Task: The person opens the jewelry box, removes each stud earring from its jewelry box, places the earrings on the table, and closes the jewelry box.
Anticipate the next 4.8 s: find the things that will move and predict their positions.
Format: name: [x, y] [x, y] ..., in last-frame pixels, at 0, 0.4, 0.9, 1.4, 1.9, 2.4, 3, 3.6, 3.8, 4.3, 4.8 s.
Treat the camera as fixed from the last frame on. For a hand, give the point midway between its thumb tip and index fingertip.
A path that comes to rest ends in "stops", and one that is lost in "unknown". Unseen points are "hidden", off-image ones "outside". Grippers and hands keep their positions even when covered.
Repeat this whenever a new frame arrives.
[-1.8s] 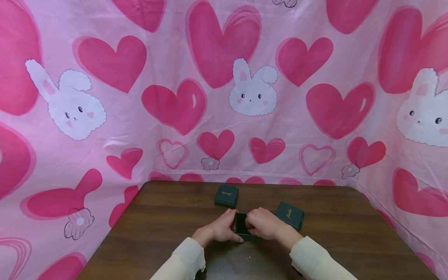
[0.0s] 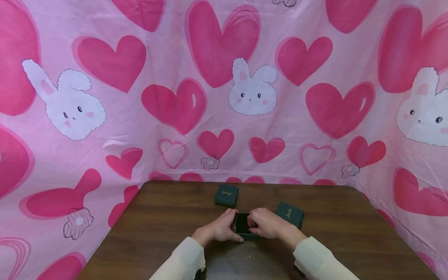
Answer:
right hand: [249, 234] [250, 234] [250, 232] [250, 234] [249, 235] [249, 234] [250, 236] [250, 243] [251, 249] [252, 261] [253, 266]

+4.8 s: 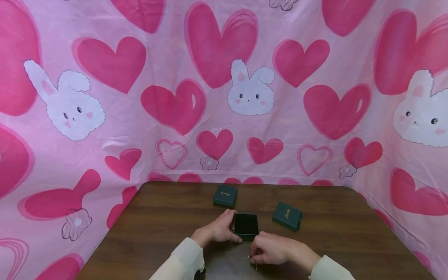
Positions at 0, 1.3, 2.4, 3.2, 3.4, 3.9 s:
right hand: [252, 266] [255, 245] [258, 234] [267, 226] [270, 226] [274, 224]

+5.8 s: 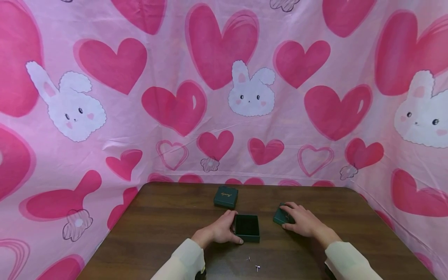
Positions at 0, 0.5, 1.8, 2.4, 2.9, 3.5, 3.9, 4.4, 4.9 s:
dark green box lid with gold lettering: [286, 216] [285, 217] [283, 216] [281, 216] [279, 216] [276, 218] [275, 217] [272, 217] [270, 218]
right hand: [281, 219] [282, 219] [281, 219] [279, 220] [278, 220] [275, 221] [273, 222] [271, 222] [269, 221]

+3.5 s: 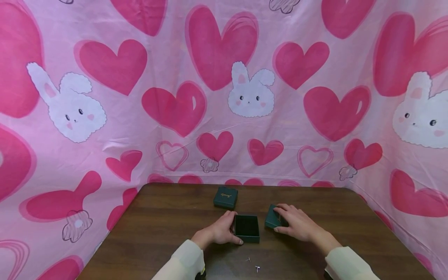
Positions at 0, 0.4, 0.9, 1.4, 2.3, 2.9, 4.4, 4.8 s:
dark green box lid with gold lettering: [277, 218] [274, 218] [273, 218] [271, 218] [269, 219] [267, 220] [262, 224] [260, 225]
right hand: [275, 222] [273, 222] [271, 222] [269, 222] [267, 223] [264, 226] [259, 229] [257, 229]

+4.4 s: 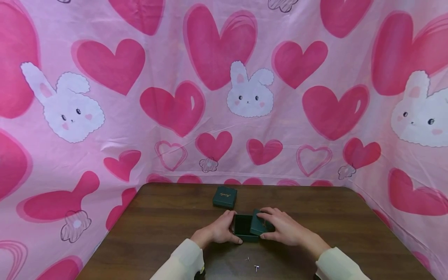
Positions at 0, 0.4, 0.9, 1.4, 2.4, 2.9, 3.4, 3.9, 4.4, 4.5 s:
dark green box lid with gold lettering: [261, 223] [259, 224] [258, 224] [257, 224] [256, 224] [255, 225] [254, 225] [252, 225] stops
right hand: [258, 228] [256, 229] [255, 229] [254, 229] [253, 229] [252, 229] stops

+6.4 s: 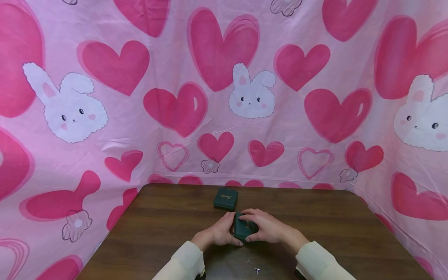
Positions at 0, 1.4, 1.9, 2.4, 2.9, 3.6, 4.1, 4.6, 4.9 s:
dark green jewelry box base: [244, 240] [244, 240] [247, 240] [247, 241] [248, 239] [249, 233] [251, 226] [257, 217] [266, 209]
dark green box lid with gold lettering: [246, 226] [246, 227] [247, 228] [248, 228] [248, 225] [250, 222] [253, 216] [261, 208] [268, 202]
left hand: [242, 233] [242, 232] [241, 232] [241, 233] [242, 230] [243, 224] [245, 223] [233, 220] [226, 210]
right hand: [242, 232] [241, 235] [245, 233] [247, 233] [249, 230] [252, 226] [255, 220] [263, 212] [272, 205]

